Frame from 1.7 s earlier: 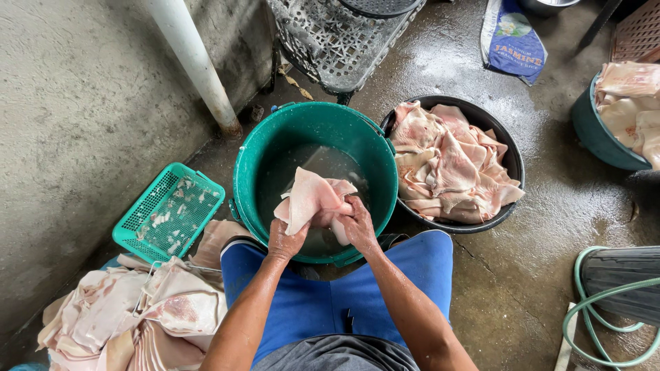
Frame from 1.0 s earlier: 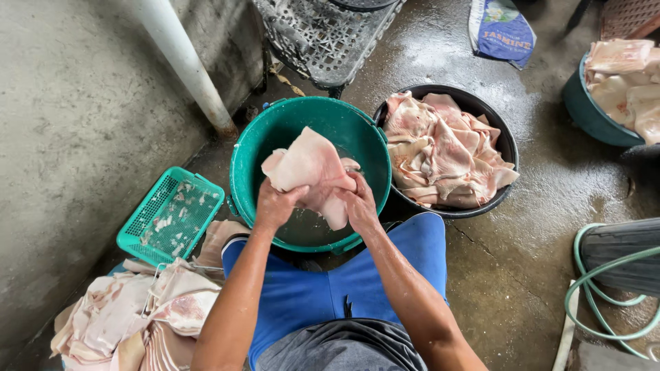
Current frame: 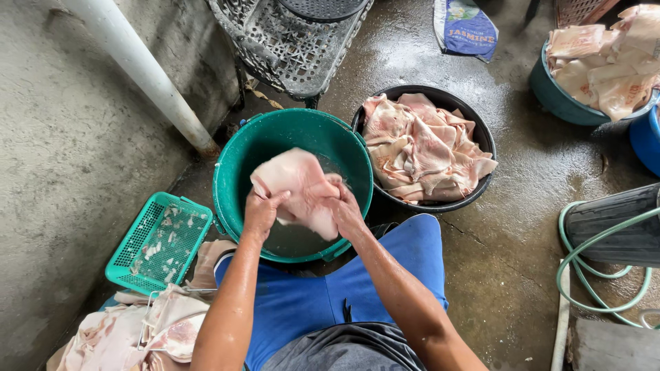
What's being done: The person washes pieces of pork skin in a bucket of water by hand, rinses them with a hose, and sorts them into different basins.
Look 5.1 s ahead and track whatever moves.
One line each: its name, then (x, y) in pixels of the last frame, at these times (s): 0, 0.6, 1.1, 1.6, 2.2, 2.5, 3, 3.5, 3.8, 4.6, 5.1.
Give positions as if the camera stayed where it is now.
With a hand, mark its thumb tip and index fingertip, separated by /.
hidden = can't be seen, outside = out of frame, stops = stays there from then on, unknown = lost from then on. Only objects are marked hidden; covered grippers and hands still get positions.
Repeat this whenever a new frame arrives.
pink pork skin pieces: (298, 190) (299, 190) (295, 179) (323, 171) (432, 123) (452, 100) (436, 117) stops
pale folded pork skin pieces: hidden hidden hidden hidden hidden hidden hidden (306, 203) (306, 203) (307, 221) (296, 235)
left hand: (290, 194)/(283, 177) (290, 192)/(283, 178) (284, 184)/(276, 167) (318, 167)/(310, 148) (427, 113)/(424, 101) (447, 89)/(436, 84) (426, 121)/(425, 99) (287, 203)/(281, 188) (287, 234)/(285, 225) (289, 209)/(296, 211) (278, 245)/(270, 248)
right hand: (322, 204)/(319, 185) (323, 199)/(322, 183) (322, 191)/(322, 175) (352, 182)/(351, 164) (447, 131)/(451, 118) (475, 110)/(476, 104) (444, 141)/(447, 141) (320, 172)/(322, 158) (326, 252)/(328, 239) (302, 179)/(305, 170) (336, 235)/(335, 223)

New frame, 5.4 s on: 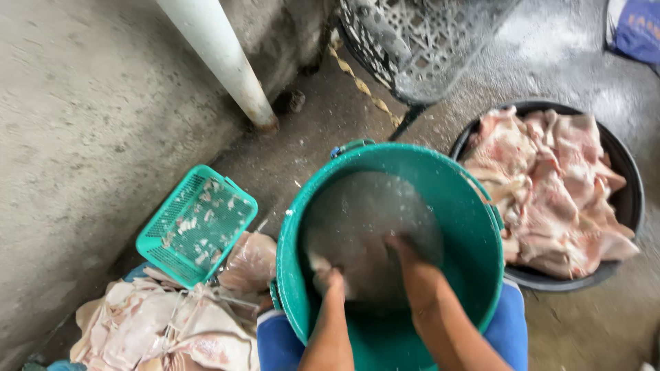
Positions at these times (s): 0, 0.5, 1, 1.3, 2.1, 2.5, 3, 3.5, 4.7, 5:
pale folded pork skin pieces: (345, 270) (359, 240) (343, 254) (329, 230) (340, 269) (351, 258) (345, 228) (338, 256) (384, 287) (391, 291)
left hand: (332, 270)/(323, 269) (333, 254)/(344, 250) (327, 257)/(330, 257) (335, 233)/(332, 229) (328, 258)/(321, 254) (325, 251)/(321, 249) (324, 245)/(330, 246) (329, 257)/(324, 260) (393, 328)/(393, 302) (377, 324)/(371, 288)
right hand: (385, 247)/(385, 235) (356, 248)/(357, 234) (376, 233)/(376, 232) (350, 260)/(345, 266) (373, 277)/(380, 261) (386, 255)/(388, 237) (346, 251)/(347, 242) (357, 253)/(354, 256) (424, 286)/(376, 270) (419, 320)/(417, 270)

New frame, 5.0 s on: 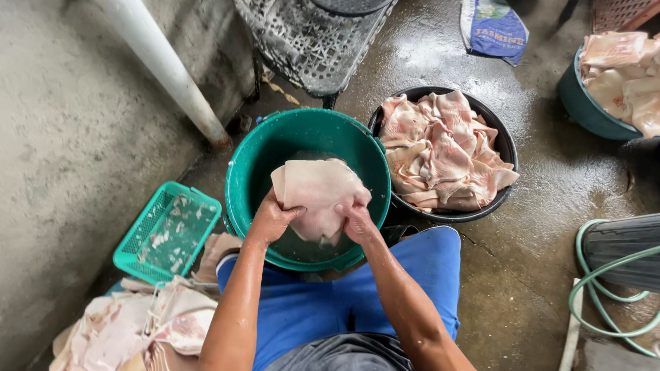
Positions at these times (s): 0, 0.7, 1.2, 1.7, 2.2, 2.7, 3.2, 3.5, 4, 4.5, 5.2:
pale folded pork skin pieces: (320, 198) (306, 211) (307, 210) (313, 209) (307, 214) (308, 215) (309, 215) (309, 217) (345, 197) (495, 126) (467, 124)
left hand: (304, 209)/(297, 185) (293, 230)/(284, 220) (294, 232)/(285, 219) (294, 232)/(289, 220) (291, 236)/(284, 217) (290, 236)/(284, 223) (290, 234)/(284, 223) (290, 236)/(283, 225) (326, 206)/(320, 189) (480, 131)/(474, 113) (454, 145)/(435, 129)
right hand: (338, 207)/(339, 183) (319, 233)/(330, 208) (321, 230)/(329, 210) (322, 222)/(351, 190) (316, 222)/(335, 192) (317, 220)/(324, 202) (318, 219)/(330, 200) (318, 221)/(328, 202) (358, 201)/(371, 183) (519, 121)/(529, 104) (468, 126)/(485, 118)

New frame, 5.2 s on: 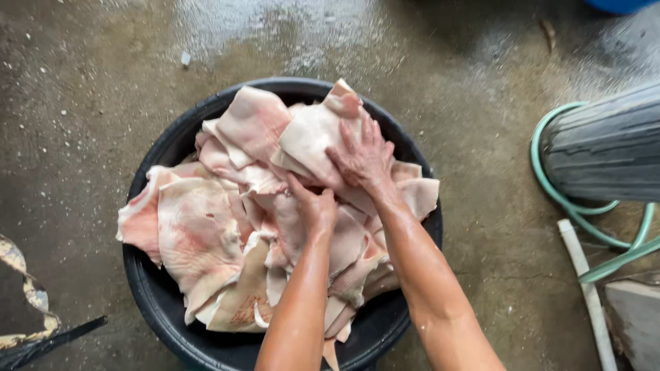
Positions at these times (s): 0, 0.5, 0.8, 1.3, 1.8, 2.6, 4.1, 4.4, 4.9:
pale folded pork skin pieces: (325, 142) (353, 158) stops
left hand: (328, 191)/(287, 177) (317, 241)/(326, 191) outside outside outside outside outside outside outside
right hand: (327, 147)/(342, 116) (322, 196)/(333, 163) outside outside/(199, 364) outside/(242, 344) (227, 368)/(248, 338) outside outside outside

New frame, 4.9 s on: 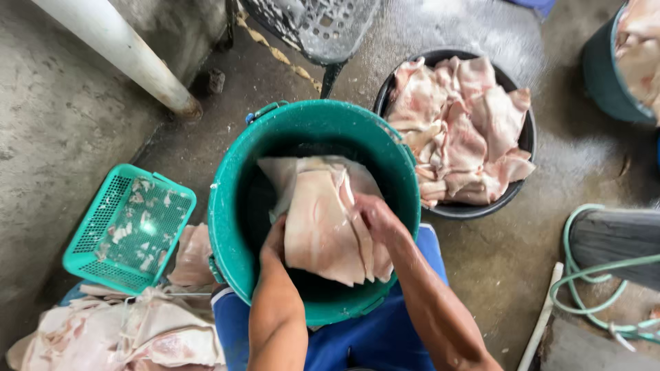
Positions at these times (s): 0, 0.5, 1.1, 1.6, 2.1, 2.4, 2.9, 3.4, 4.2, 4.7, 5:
green plastic bucket: (315, 212) (315, 212) (315, 212) (304, 209) (302, 196) (304, 195) (310, 203) (235, 214) (159, 217) (137, 219) (118, 222)
stack of pork skin sheets: (328, 220) (331, 223) hidden hidden hidden hidden hidden outside stops
left hand: (290, 210)/(303, 209) (299, 220)/(302, 219) (294, 216)/(293, 213) (202, 199)/(190, 167) (201, 211)/(192, 170) (209, 221)/(188, 181) (212, 233)/(193, 213) (129, 254)/(108, 237) (110, 254)/(86, 239) (122, 291)/(105, 275) (117, 297)/(96, 289)
right hand: (352, 206)/(339, 203) (327, 259)/(313, 242) (378, 231)/(378, 210) (389, 206)/(397, 194) (381, 212)/(378, 203) (384, 211)/(381, 205) (386, 198)/(378, 193) (333, 189)/(330, 181) (200, 175)/(211, 174) (137, 183)/(145, 182) (107, 185)/(117, 185)

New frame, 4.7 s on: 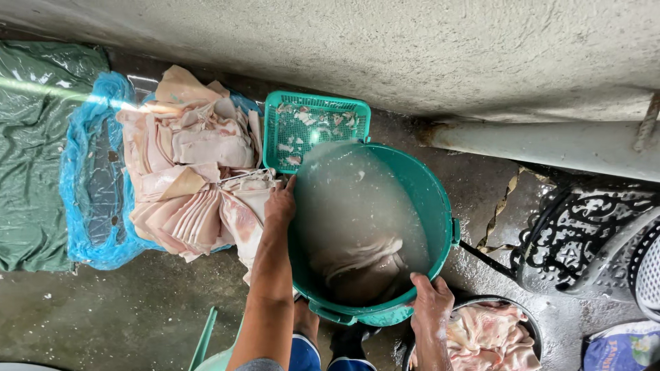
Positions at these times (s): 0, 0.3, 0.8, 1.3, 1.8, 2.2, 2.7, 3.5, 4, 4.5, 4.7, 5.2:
green plastic bucket: (369, 235) (365, 224) (358, 214) (356, 212) (354, 208) (353, 208) (353, 207) (354, 204) stops
left hand: (287, 196)/(293, 173) (282, 197)/(281, 172) (276, 191)/(272, 175) (275, 191)/(271, 176) (275, 189)/(271, 176) (273, 188)/(270, 177) (274, 187)/(270, 176) (275, 177)/(273, 192) (277, 182)/(274, 176) (277, 177)/(276, 178) stops
right hand: (417, 272)/(417, 273) (410, 252)/(410, 255) (392, 221)/(394, 227) (386, 214)/(390, 220) (382, 205)/(385, 213) (376, 201)/(380, 210) (375, 193)/(378, 201) (374, 174)/(379, 185) (373, 170)/(377, 179) (372, 158)/(376, 167) (372, 156)/(377, 166) (376, 150)/(375, 160)

